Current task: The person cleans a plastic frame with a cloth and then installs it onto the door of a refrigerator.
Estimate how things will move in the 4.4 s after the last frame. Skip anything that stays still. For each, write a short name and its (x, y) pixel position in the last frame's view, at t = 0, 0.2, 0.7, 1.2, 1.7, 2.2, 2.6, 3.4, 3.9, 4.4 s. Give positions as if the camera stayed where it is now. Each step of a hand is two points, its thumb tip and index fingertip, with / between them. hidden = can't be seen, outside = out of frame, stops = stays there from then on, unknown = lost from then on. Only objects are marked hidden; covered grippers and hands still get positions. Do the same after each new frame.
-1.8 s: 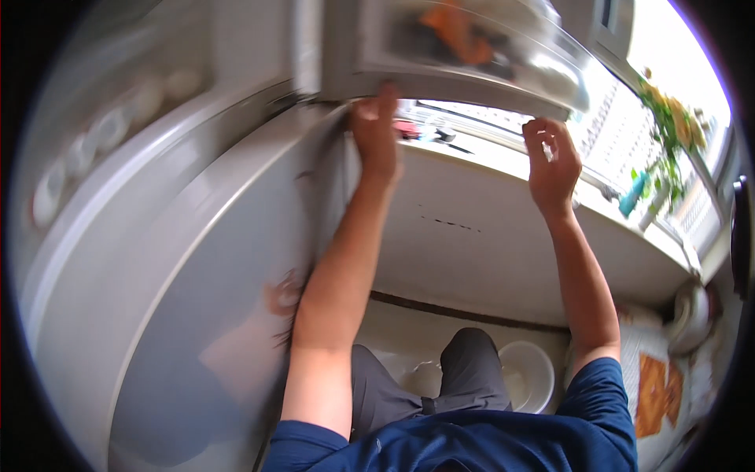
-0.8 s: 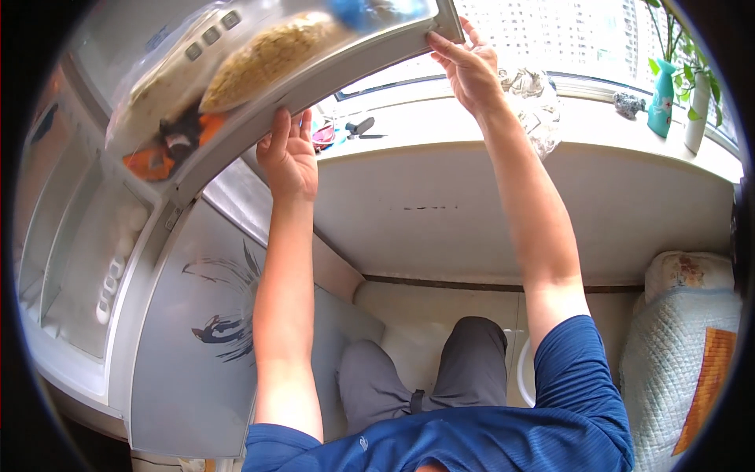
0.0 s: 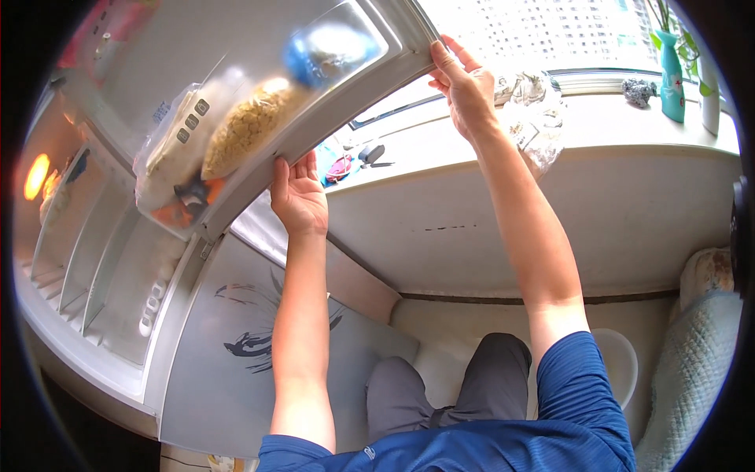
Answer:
grey plastic door seal frame: (324, 118) (318, 124) (310, 129) (302, 141) (269, 161) (262, 168) (255, 180) (252, 178) (254, 180) (246, 182)
upper refrigerator door with clear shelf: (242, 77) (232, 89) (271, 103) (280, 103) (244, 125) (235, 132) (227, 146) (227, 146) (229, 149) (221, 152)
left hand: (273, 160)/(285, 142) (275, 162)/(285, 143) (292, 152)/(288, 144) (306, 188)/(309, 205) (219, 229)/(211, 235) (220, 222)/(216, 226) (214, 233)/(213, 240) (213, 230)/(215, 232) (222, 231)/(222, 243) (212, 235)/(211, 238)
right hand: (435, 45)/(439, 36) (438, 45)/(441, 37) (378, 91)/(390, 69) (340, 119)/(341, 102) (231, 211)/(242, 180) (225, 212)/(238, 185) (227, 212)/(239, 187) (227, 215)/(235, 192) (224, 222)/(232, 195) (220, 221)/(230, 197)

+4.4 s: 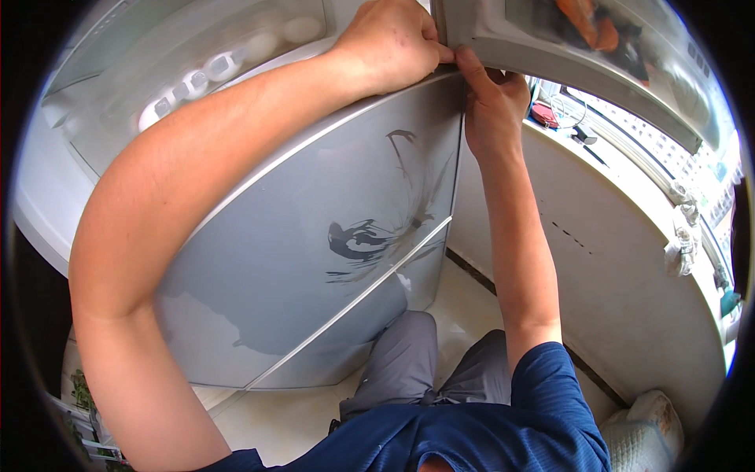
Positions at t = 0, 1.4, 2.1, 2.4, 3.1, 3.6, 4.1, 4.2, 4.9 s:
grey plastic door seal frame: (584, 73) (584, 83) (596, 86) (597, 87) (598, 90) (600, 92) (604, 91) (606, 93) (590, 80)
upper refrigerator door with clear shelf: (602, 28) (606, 33) (611, 27) (615, 35) (618, 24) (622, 43) (607, 59) (609, 62) (587, 51)
left hand: (448, 54)/(429, 56) (444, 36)/(431, 35) (449, 22)/(440, 32) (453, 46)/(451, 29) (453, 10)/(454, 10) outside/(449, 1) outside outside (544, 63)/(529, 62)
right hand: (463, 50)/(479, 39) (457, 51)/(478, 41) (453, 51)/(478, 40) (482, 55)/(494, 48) (484, 54)/(495, 49) (485, 60)/(493, 53) (574, 71)/(558, 61) (576, 75)/(559, 63) (615, 90)/(601, 83)

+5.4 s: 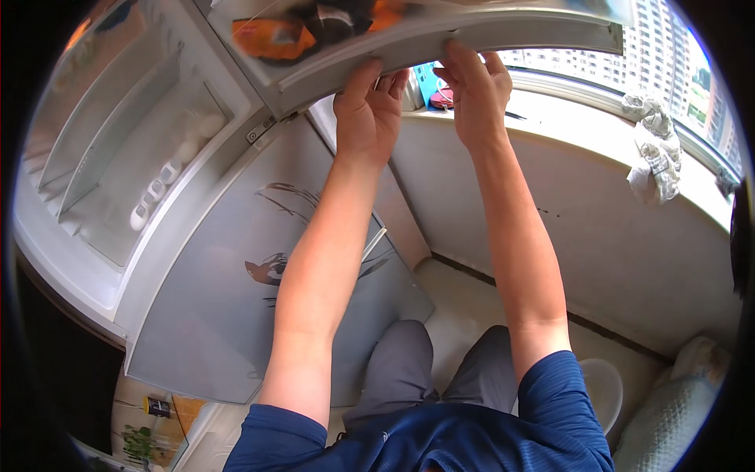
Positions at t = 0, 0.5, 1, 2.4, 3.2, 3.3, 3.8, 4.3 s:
grey plastic door seal frame: (436, 44) (430, 43) (425, 44) (422, 40) (426, 42) (425, 43) (426, 45) (433, 37)
upper refrigerator door with clear shelf: (413, 12) (418, 8) (418, 10) (408, 8) (413, 1) (409, 3) (413, 9) outside
left hand: (374, 61)/(374, 45) (382, 60)/(378, 49) (371, 51)/(384, 48) (432, 72)/(435, 33) (413, 95)/(416, 81) (411, 100)/(413, 85) stops
right hand: (458, 43)/(458, 39) (466, 37)/(459, 42) (461, 20)/(470, 36) (467, 35)/(464, 40) (470, 41)/(465, 45) (463, 35)/(463, 42) (461, 39)/(464, 40) (548, 27)/(536, 34)

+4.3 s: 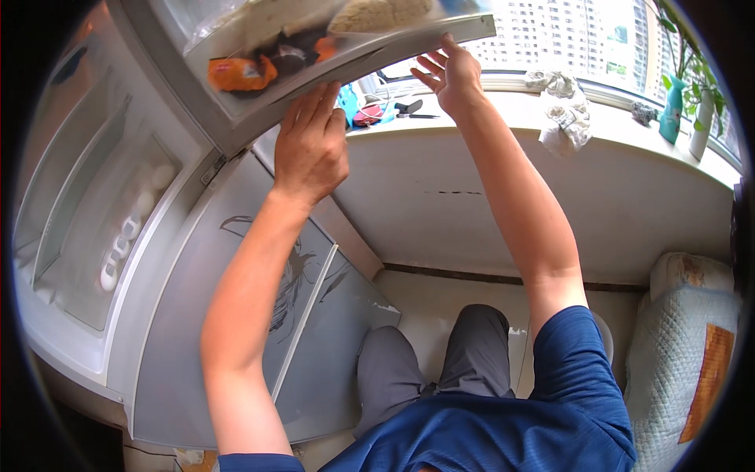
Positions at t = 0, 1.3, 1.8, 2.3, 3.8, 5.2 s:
grey plastic door seal frame: (348, 66) (376, 56) (364, 54) (370, 61) (367, 73) (383, 80)
upper refrigerator door with clear shelf: (313, 26) outside outside (334, 10) (347, 32) (349, 12)
left hand: (337, 128)/(339, 111) (467, 60)/(495, 50) (429, 81)/(453, 61) (325, 118)/(365, 92) (250, 128)/(265, 105) (379, 81)/(371, 63)
right hand: (444, 35)/(434, 43) (507, 30)/(485, 24) (511, 28)/(493, 31) (522, 28)/(504, 28) (540, 36)/(520, 32) (576, 38)/(566, 12)

